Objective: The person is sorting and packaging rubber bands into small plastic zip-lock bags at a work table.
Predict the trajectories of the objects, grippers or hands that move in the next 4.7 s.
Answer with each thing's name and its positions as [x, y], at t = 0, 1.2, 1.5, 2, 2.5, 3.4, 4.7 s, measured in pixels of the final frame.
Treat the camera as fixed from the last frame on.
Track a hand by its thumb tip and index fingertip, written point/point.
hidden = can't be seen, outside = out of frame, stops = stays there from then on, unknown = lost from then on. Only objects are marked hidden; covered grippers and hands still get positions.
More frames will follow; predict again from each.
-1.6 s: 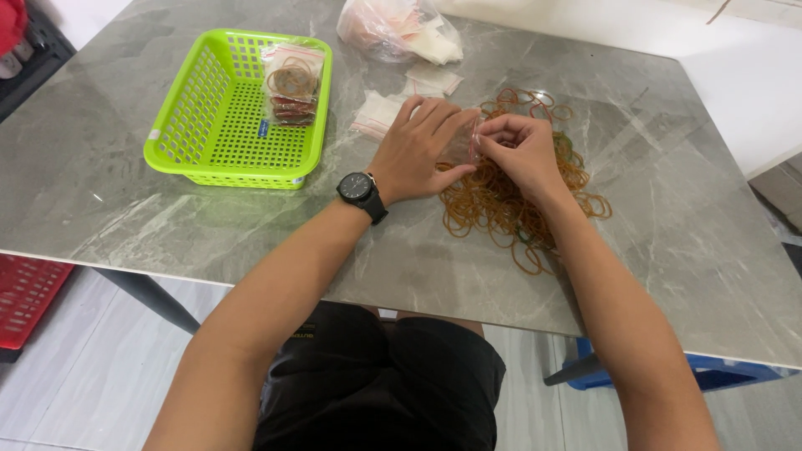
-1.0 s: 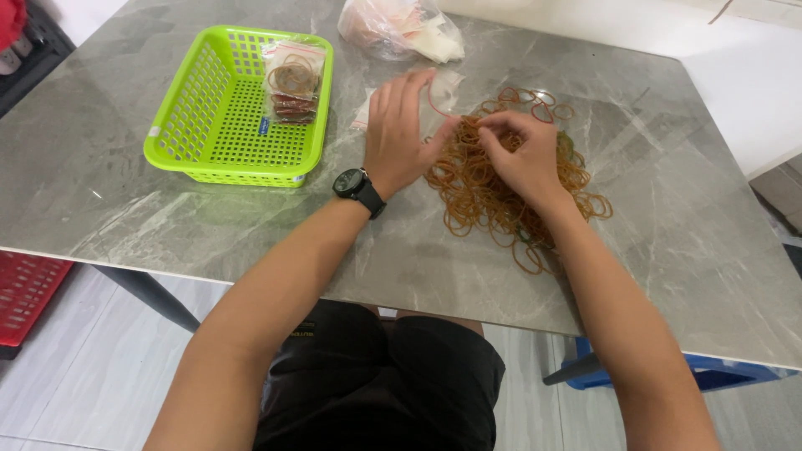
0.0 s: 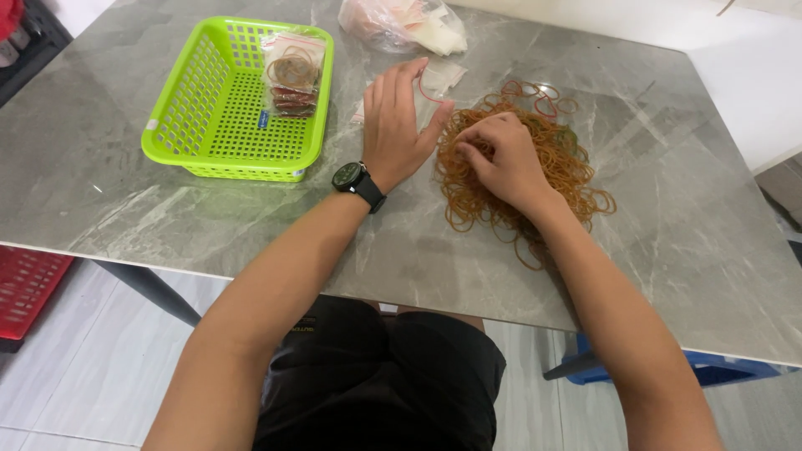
small clear zip-lock bag: [431, 88] [442, 95] [455, 119] [466, 128] [466, 127] [426, 98] [426, 98]
left hand: [450, 102]/[428, 65] [466, 118]/[438, 71] [479, 140]/[460, 83] [482, 156]/[473, 97] [483, 157]/[473, 98] [453, 107]/[434, 78] [452, 103]/[427, 74]
right hand: [460, 145]/[457, 144] [499, 110]/[511, 140] [525, 111]/[526, 141] [520, 119]/[522, 146] [528, 114]/[528, 140] [506, 121]/[492, 131] [456, 154]/[459, 151]

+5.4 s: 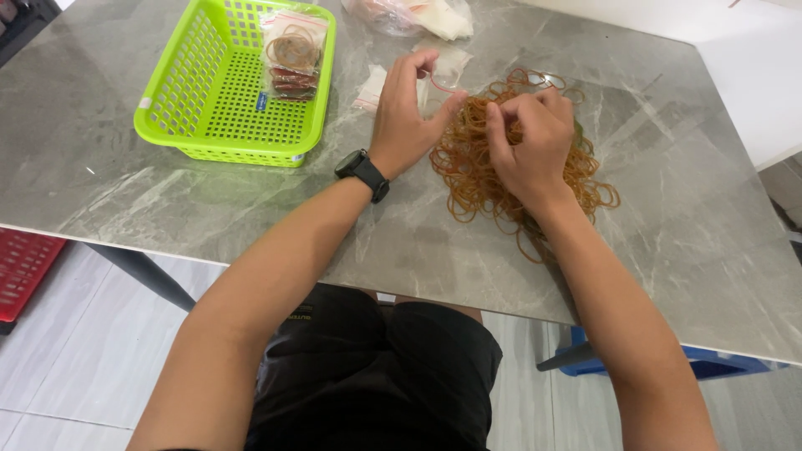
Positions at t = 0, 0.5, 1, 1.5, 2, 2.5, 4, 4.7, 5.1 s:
small clear zip-lock bag: [434, 83] [457, 107] [468, 116] [429, 83] [440, 87] [439, 85] [418, 75] [412, 67] [399, 70]
left hand: [463, 93]/[439, 60] [483, 122]/[465, 75] [490, 138]/[480, 88] [459, 91]/[434, 49] [467, 100]/[443, 58] [468, 96]/[440, 54] [444, 75]/[417, 48] [435, 68]/[408, 40] [413, 65]/[402, 39]
right hand: [494, 103]/[501, 126] [531, 101]/[532, 129] [505, 97]/[508, 121] [488, 105]/[488, 117] [460, 146]/[463, 144] [505, 97]/[505, 111] [444, 150]/[443, 145] [434, 155]/[426, 142] [454, 142]/[444, 137]

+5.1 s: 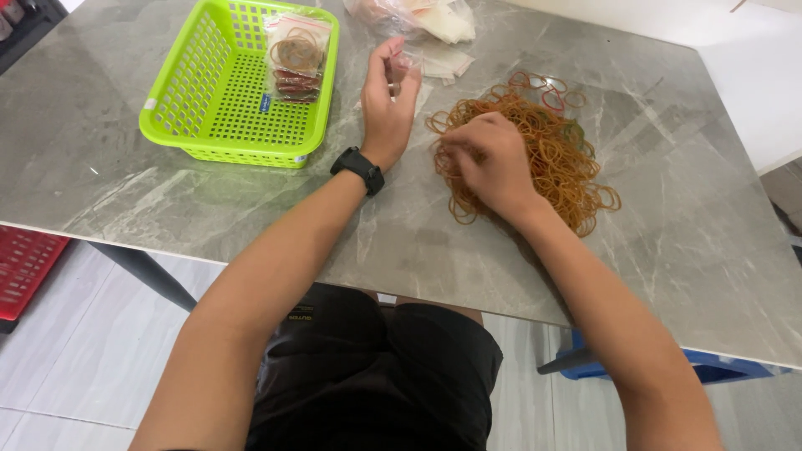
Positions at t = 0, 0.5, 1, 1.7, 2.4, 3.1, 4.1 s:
small clear zip-lock bag: [400, 73] [414, 88] [432, 100] [447, 121] [458, 135] [459, 130] [426, 101]
tan rubber band: hidden hidden [489, 92] [450, 120] hidden hidden hidden
left hand: [414, 69]/[403, 42] [435, 85]/[425, 56] [454, 108]/[441, 72] [465, 122]/[448, 102] [455, 140]/[461, 113] [455, 131]/[461, 110] [454, 93]/[441, 87]
right hand: [454, 144]/[444, 139] [464, 127]/[469, 124] [493, 101]/[477, 113] [470, 114]/[452, 133] [463, 121]/[462, 143] [465, 125]/[476, 115] [495, 105]/[482, 120]

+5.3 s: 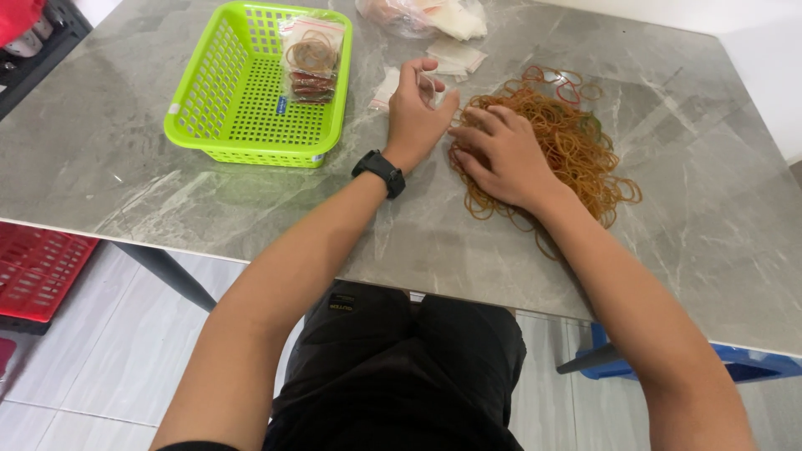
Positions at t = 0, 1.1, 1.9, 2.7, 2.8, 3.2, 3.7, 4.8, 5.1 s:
small clear zip-lock bag: [429, 90] [432, 94] [449, 103] [467, 120] [469, 124] [473, 137] [479, 137] [435, 106] [443, 117]
left hand: [455, 91]/[436, 69] [451, 94]/[438, 74] [469, 108]/[459, 99] [466, 111]/[465, 105] [472, 115]/[470, 109] [467, 137]/[481, 122] [477, 136]/[487, 119] [459, 87]/[455, 94] [454, 76]/[475, 75]
right hand: [458, 153]/[450, 132] [480, 148]/[470, 137] [506, 97]/[505, 104] [487, 117]/[491, 127] [479, 121]/[482, 130] [469, 134]/[472, 132] [484, 112]/[481, 116] [483, 143]/[484, 143] [484, 142]/[483, 138]

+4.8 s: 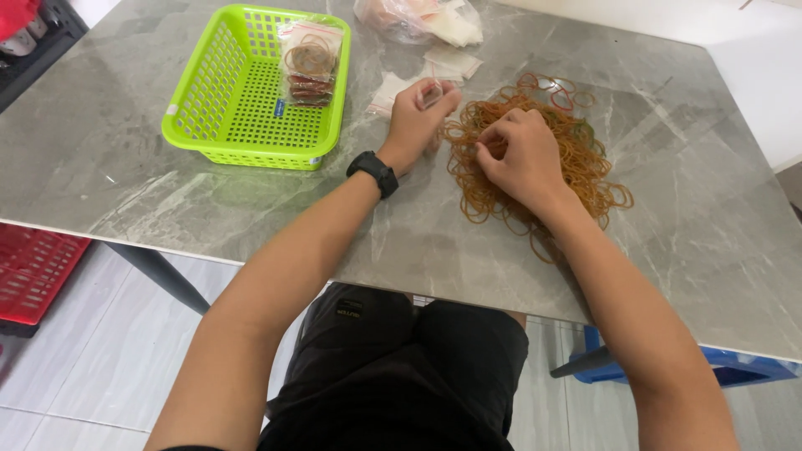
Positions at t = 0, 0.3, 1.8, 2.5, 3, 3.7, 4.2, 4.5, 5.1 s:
small clear zip-lock bag: [432, 110] [441, 121] [465, 129] [481, 145] [453, 129] [476, 121] [466, 125] [473, 124] [481, 114]
left hand: [457, 91]/[452, 98] [451, 81]/[472, 80] [466, 133]/[474, 118] [470, 148]/[483, 133] [499, 151]/[507, 150] [485, 130]/[490, 108] [490, 149]/[486, 106] [492, 155]/[492, 98] [463, 124]/[473, 96]
right hand: [479, 147]/[480, 147] [481, 146]/[479, 142] [478, 126]/[471, 123] [482, 129]/[484, 134] [484, 136]/[504, 106] [495, 112]/[503, 100] [450, 152]/[458, 149] [464, 139]/[465, 153] [507, 103]/[501, 91]

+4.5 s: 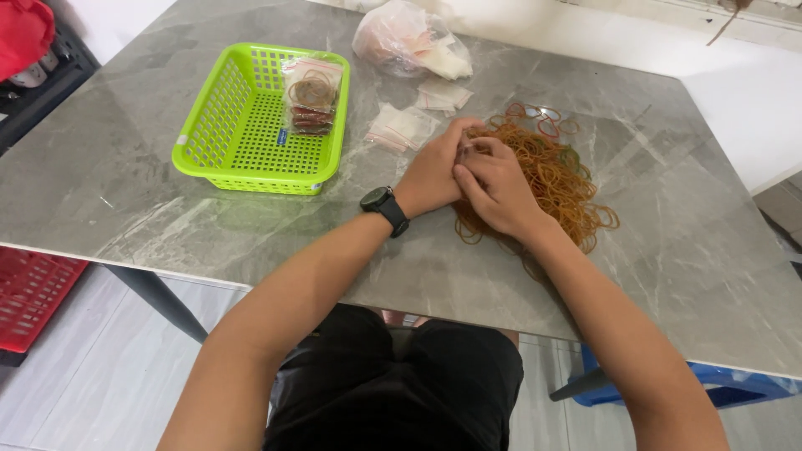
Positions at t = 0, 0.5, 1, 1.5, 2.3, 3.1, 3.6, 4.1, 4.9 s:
small clear zip-lock bag: [465, 150] [472, 142] [479, 138] [468, 158] [468, 144] [438, 131] [426, 125] [432, 129] [453, 145]
left hand: [483, 179]/[482, 127] [456, 151]/[464, 125] [462, 145]/[461, 132] [459, 162]/[466, 120] [461, 155]/[470, 118] [454, 143]/[443, 108] [440, 133]/[438, 117] [445, 141]/[444, 130] [465, 148]/[457, 142]
right hand: [456, 165]/[457, 177] [496, 132]/[490, 121] [512, 129]/[503, 129] [464, 161]/[468, 158] [468, 152]/[468, 136] [483, 143]/[479, 127] [468, 175]/[466, 165] [460, 179]/[463, 177] [513, 133]/[510, 154]

